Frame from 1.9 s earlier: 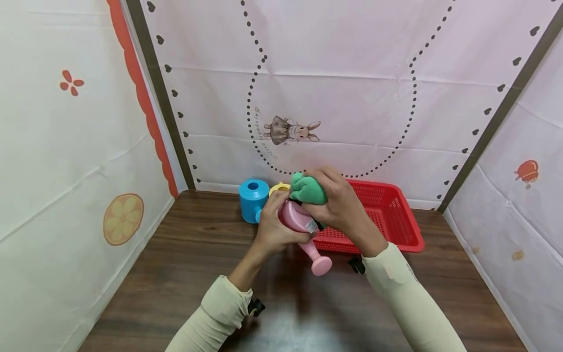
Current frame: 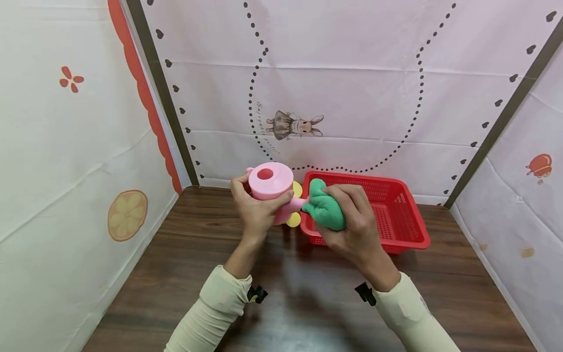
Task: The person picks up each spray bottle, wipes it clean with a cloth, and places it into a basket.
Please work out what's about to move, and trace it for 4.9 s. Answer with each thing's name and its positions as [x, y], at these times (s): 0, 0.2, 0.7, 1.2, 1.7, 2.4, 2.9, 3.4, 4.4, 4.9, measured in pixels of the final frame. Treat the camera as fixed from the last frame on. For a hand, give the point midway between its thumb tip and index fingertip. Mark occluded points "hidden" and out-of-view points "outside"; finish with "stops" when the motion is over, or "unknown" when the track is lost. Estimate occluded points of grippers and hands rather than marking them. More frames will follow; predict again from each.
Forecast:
pink watering can: [272, 190] [270, 190] [267, 188] [271, 192] [267, 191] [271, 193] [278, 192] [283, 194] [300, 186] [331, 190]
green cloth: [324, 207] [332, 197] [321, 213] [321, 208] [317, 217] [328, 201] [326, 215] [332, 204] [353, 191] [371, 171]
left hand: [260, 180] [258, 180] [257, 180] [260, 183] [256, 182] [260, 183] [263, 182] [265, 183] [286, 176] [319, 183]
right hand: [307, 205] [313, 197] [304, 212] [304, 206] [299, 216] [309, 200] [309, 214] [315, 204] [333, 186] [352, 167]

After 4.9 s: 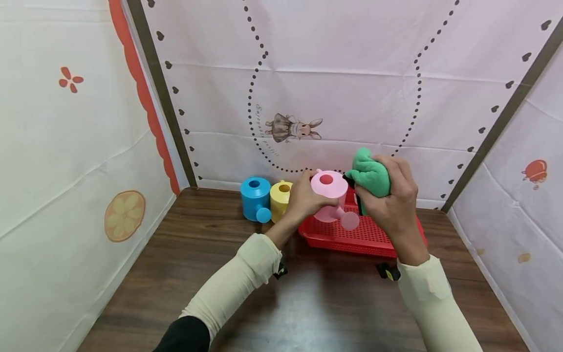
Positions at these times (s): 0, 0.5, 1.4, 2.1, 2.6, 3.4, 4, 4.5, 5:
pink watering can: [329, 193] [328, 200] [311, 209] stops
blue watering can: [255, 198] [255, 198] [255, 198] [253, 196] [253, 202] [252, 196] [286, 204] [298, 202] [296, 194]
green cloth: [369, 174] [357, 177] [351, 183] [335, 189] [330, 194] [335, 197] [306, 197] [329, 186] [327, 201]
left hand: [317, 186] [316, 196] [301, 190] [243, 189] [241, 197] [246, 196] [294, 200] [297, 201] [294, 193]
right hand: [351, 169] [340, 174] [333, 182] [318, 188] [313, 194] [317, 198] [290, 196] [312, 184] [310, 200]

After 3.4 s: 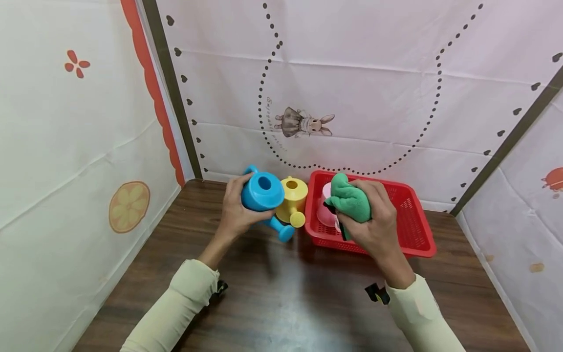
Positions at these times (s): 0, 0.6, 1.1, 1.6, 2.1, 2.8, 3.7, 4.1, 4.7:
blue watering can: [263, 195] [302, 206] [315, 205] [312, 196] [318, 212] [310, 195] [315, 213] [315, 212] [314, 207]
green cloth: [348, 198] [319, 198] [342, 187] [340, 202] [330, 186] [341, 197] [329, 184] [340, 190] [342, 206]
left hand: [254, 192] [305, 199] [308, 200] [305, 192] [316, 205] [302, 191] [313, 207] [311, 206] [308, 200]
right hand: [330, 198] [302, 196] [325, 184] [322, 200] [314, 184] [324, 195] [313, 181] [322, 187] [326, 202]

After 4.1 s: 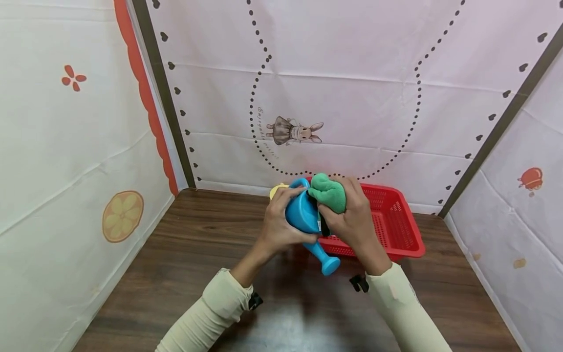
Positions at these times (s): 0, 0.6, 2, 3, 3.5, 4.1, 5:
green cloth: [328, 193] [330, 208] [350, 191] [334, 194] [345, 191] [327, 198] [343, 194]
right hand: [312, 191] [315, 205] [335, 189] [317, 191] [328, 189] [311, 197] [326, 192]

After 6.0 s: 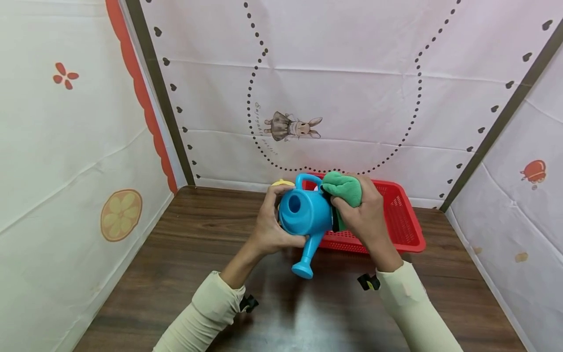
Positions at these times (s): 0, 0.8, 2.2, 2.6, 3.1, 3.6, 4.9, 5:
green cloth: [342, 190] [323, 196] [322, 198] [318, 198] [333, 191] [342, 193] stops
right hand: [325, 187] [308, 194] [307, 197] [302, 197] [315, 188] [323, 189] [326, 191] [325, 194]

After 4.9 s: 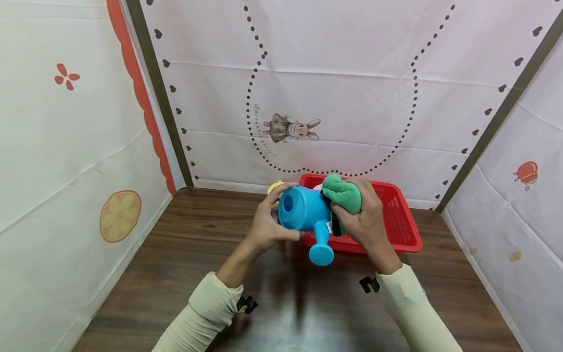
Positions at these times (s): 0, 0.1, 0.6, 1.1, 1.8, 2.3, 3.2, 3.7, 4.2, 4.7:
blue watering can: [304, 208] [304, 208] [298, 209] [307, 206] [310, 192] [308, 199] [308, 205] [301, 198] [294, 201] [304, 208]
green cloth: [342, 195] [341, 195] [324, 205] [346, 199] [353, 203] [356, 204] [355, 201] [341, 218] [339, 212] [349, 199]
left hand: [290, 206] [290, 206] [292, 206] [290, 203] [279, 188] [276, 187] [280, 198] [268, 185] [262, 181] [271, 189]
right hand: [325, 192] [324, 194] [305, 204] [329, 199] [332, 195] [337, 198] [335, 195] [320, 213] [319, 209] [329, 196]

